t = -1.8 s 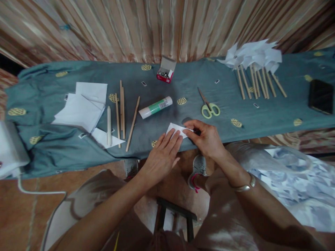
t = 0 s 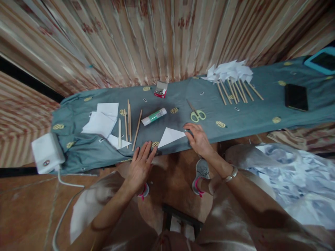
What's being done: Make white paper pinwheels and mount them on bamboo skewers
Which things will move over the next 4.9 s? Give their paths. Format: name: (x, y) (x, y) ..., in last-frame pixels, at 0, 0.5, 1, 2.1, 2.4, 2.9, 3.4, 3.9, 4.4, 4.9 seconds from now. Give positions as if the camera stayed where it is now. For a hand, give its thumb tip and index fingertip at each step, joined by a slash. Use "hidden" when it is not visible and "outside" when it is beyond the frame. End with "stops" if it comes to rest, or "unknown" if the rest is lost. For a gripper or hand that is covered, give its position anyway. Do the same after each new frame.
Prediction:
creased white paper square: (170, 137) (170, 135) (171, 136) (166, 117) (156, 112) (147, 112) (150, 113) (151, 114) stops
green-handled scissors: (195, 113) (195, 113) (195, 113) (191, 112) (182, 115) (176, 133) (172, 138) stops
left hand: (151, 161)/(157, 147) (158, 145)/(156, 132) (165, 136)/(167, 139) (163, 120)/(161, 120) (154, 114)/(152, 114) (144, 114)/(143, 115) (147, 116)/(146, 118) (149, 117)/(148, 118) stops
right hand: (187, 132)/(183, 129) (177, 137)/(176, 131) (180, 136)/(176, 135) (194, 116)/(193, 112) (183, 117)/(185, 115) (179, 139)/(171, 134) (171, 147)/(166, 140) stops

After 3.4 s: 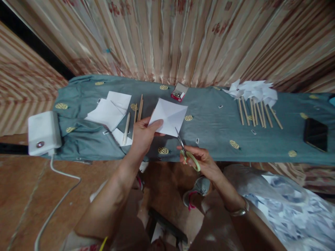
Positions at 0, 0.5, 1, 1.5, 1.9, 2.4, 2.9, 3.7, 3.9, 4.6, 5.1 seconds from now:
creased white paper square: (168, 117) (170, 118) (170, 118) (171, 119) (173, 120) (174, 120) (176, 121) (177, 123) (177, 123) (171, 121) (187, 144)
green-handled scissors: (185, 150) (185, 150) (185, 151) (185, 150) (185, 150) (186, 149) (187, 150) (187, 150) (187, 150) (207, 137) (207, 135)
left hand: (164, 120)/(162, 120) (166, 121)/(163, 121) (166, 122)/(164, 121) (167, 122)/(165, 122) (169, 123)/(166, 123) (170, 124)/(168, 123) (171, 125)/(169, 123) (173, 126)/(171, 124) (173, 126)/(171, 124) (167, 124)/(164, 123) (181, 142)/(179, 144)
right hand: (184, 160)/(177, 149) (184, 159)/(177, 149) (185, 161)/(177, 150) (184, 162)/(179, 150) (183, 161)/(179, 150) (184, 160)/(179, 151) (184, 160)/(180, 151) (185, 161)/(182, 150) (185, 160)/(181, 151) (203, 146)/(200, 138) (198, 143)/(202, 131)

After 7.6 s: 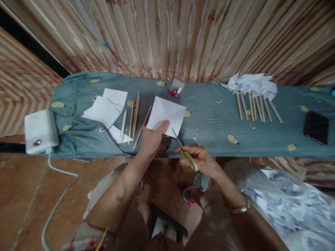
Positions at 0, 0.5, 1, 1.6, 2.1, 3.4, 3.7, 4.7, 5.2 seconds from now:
creased white paper square: (166, 116) (168, 117) (171, 118) (173, 120) (174, 121) hidden (189, 145) (190, 121) (167, 114)
green-handled scissors: (183, 149) (185, 148) (185, 147) (185, 146) (185, 147) (208, 133) (207, 128) (215, 117) (194, 132)
left hand: (169, 121)/(167, 120) (173, 126)/(170, 125) (175, 127)/(171, 127) (177, 129)/(172, 128) (177, 130)/(173, 129) unknown
right hand: (178, 163)/(176, 155) (181, 160)/(178, 153) (180, 159)/(178, 153) (180, 158)/(178, 152) (181, 159)/(180, 152) (202, 141)/(197, 136) (196, 136)/(198, 129) (201, 119)/(206, 117) (188, 137)/(184, 134)

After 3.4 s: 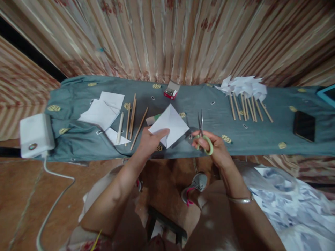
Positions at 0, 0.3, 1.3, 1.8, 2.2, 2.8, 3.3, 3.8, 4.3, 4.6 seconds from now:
creased white paper square: hidden (184, 145) (184, 122) (162, 116) (162, 116) (163, 117) stops
green-handled scissors: (202, 134) (200, 129) (207, 118) (188, 133) (179, 147) stops
right hand: (196, 141)/(192, 137) (190, 136)/(193, 130) (195, 120)/(200, 118) (182, 138)/(179, 135) (174, 157)/(172, 154) (174, 158)/(172, 154) (173, 158)/(171, 153) stops

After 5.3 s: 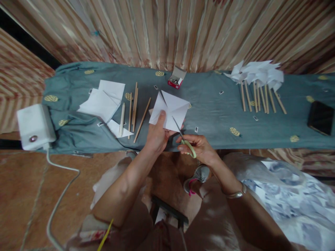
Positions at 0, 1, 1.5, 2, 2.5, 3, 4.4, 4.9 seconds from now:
creased white paper square: (170, 111) (163, 107) (159, 105) (182, 128) (186, 128) (182, 121) (172, 112) (172, 113)
green-handled scissors: (183, 138) (182, 139) (191, 141) (215, 121) (211, 122) (206, 120) (191, 143) (190, 143)
right hand: (177, 151)/(178, 145) (177, 151)/(177, 146) (188, 151)/(185, 147) (201, 128)/(203, 123) (197, 131)/(201, 125) (193, 125)/(198, 122) (186, 153)/(184, 150) (185, 154)/(183, 149)

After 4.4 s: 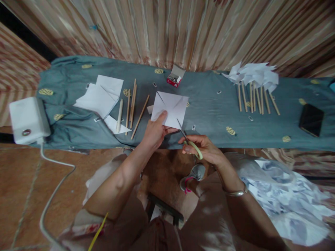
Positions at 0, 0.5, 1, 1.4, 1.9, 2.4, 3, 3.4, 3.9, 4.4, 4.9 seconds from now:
creased white paper square: (170, 109) (170, 110) (170, 110) (171, 110) (173, 112) (174, 113) (173, 113) (168, 109) (175, 115) (184, 120) (184, 120)
green-handled scissors: (187, 140) (187, 140) (187, 139) (187, 140) (187, 139) (188, 139) (188, 139) (187, 138) (212, 125) (211, 112) (210, 114)
left hand: (167, 112)/(171, 109) (168, 112)/(172, 110) (167, 111)/(170, 109) (167, 112)/(171, 109) (169, 114)/(172, 111) (170, 115)/(173, 114) (170, 115)/(173, 114) (166, 111)/(169, 106) (172, 116)/(174, 113) (186, 127)/(191, 129) (180, 125)/(185, 121)
right hand: (182, 150)/(180, 147) (182, 151)/(180, 146) (182, 151)/(180, 145) (182, 152)/(181, 145) (182, 151)/(181, 145) (181, 150)/(181, 145) (181, 149)/(181, 146) (182, 153)/(182, 146) (205, 130)/(214, 123) (208, 117)/(214, 112) (210, 119)/(210, 116)

